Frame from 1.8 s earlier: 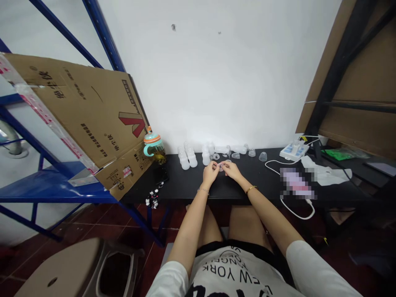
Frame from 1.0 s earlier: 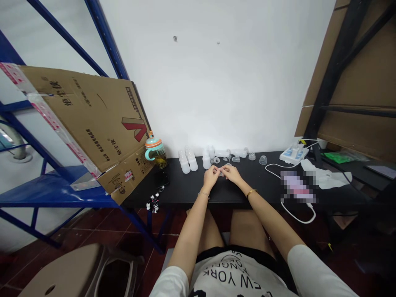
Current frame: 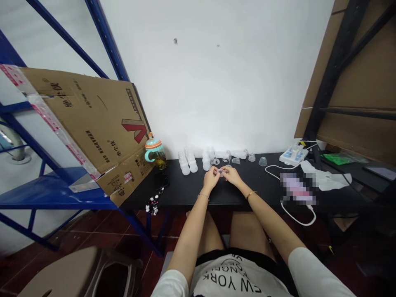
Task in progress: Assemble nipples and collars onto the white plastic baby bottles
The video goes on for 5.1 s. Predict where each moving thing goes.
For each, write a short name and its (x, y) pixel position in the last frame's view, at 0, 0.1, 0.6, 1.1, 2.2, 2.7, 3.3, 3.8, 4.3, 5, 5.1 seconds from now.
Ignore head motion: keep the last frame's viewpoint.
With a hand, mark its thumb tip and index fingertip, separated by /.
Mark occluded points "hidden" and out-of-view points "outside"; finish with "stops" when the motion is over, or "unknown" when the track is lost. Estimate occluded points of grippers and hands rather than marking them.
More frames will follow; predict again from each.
right hand: (222, 173)/(219, 172) (222, 173)/(219, 172) (222, 173)/(219, 169) (221, 172)/(219, 169) (223, 168)/(225, 160) (222, 172)/(222, 166) (221, 169)/(221, 168) (222, 170)/(222, 169) (222, 170)/(222, 170) (222, 169)/(222, 167) (222, 169)/(221, 167)

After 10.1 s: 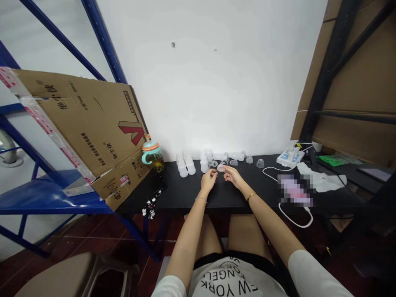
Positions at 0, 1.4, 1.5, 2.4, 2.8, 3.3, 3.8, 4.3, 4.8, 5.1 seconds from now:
clear nipple with collar: (222, 168) (226, 165) stops
white plastic baby bottle: (204, 163) (204, 160) (204, 160) (211, 165) (209, 166) (210, 166) (211, 166) (215, 168) (217, 169) (219, 169)
left hand: (217, 173)/(217, 172) (209, 166)/(200, 159) (208, 166)/(198, 160) (209, 164)/(212, 163) (209, 165)/(209, 164) (209, 166)/(208, 164) (209, 165)/(209, 165) (215, 169)/(212, 164) (216, 168)/(213, 166) (218, 170)/(215, 167)
right hand: (223, 166)/(222, 168) (229, 163)/(227, 165) (229, 163)/(227, 165) (232, 161)/(228, 164) (228, 164)/(229, 163) (227, 165)/(228, 162) (231, 162)/(229, 164) (228, 165)/(229, 163) stops

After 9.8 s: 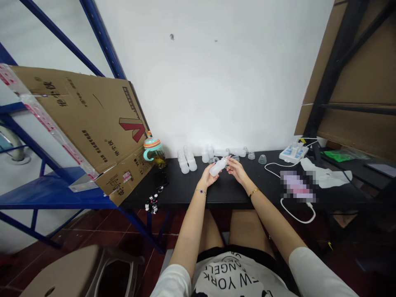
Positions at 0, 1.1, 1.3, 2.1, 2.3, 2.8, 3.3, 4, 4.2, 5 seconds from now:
left hand: (214, 163)/(220, 165) (213, 163)/(210, 161) (213, 163)/(211, 161) (212, 162)/(210, 161) (212, 162)/(210, 161) (214, 163)/(211, 161) (215, 164)/(212, 161) (213, 161)/(211, 161) (213, 161)/(211, 161) (218, 165)/(214, 163)
right hand: (227, 162)/(227, 159) (223, 164)/(225, 164) (224, 162)/(224, 166) (224, 162)/(225, 168) (224, 162)/(225, 167) (225, 160)/(226, 169) (226, 160)/(228, 171) (225, 163)/(224, 160) (225, 163)/(225, 161) (228, 161)/(229, 163)

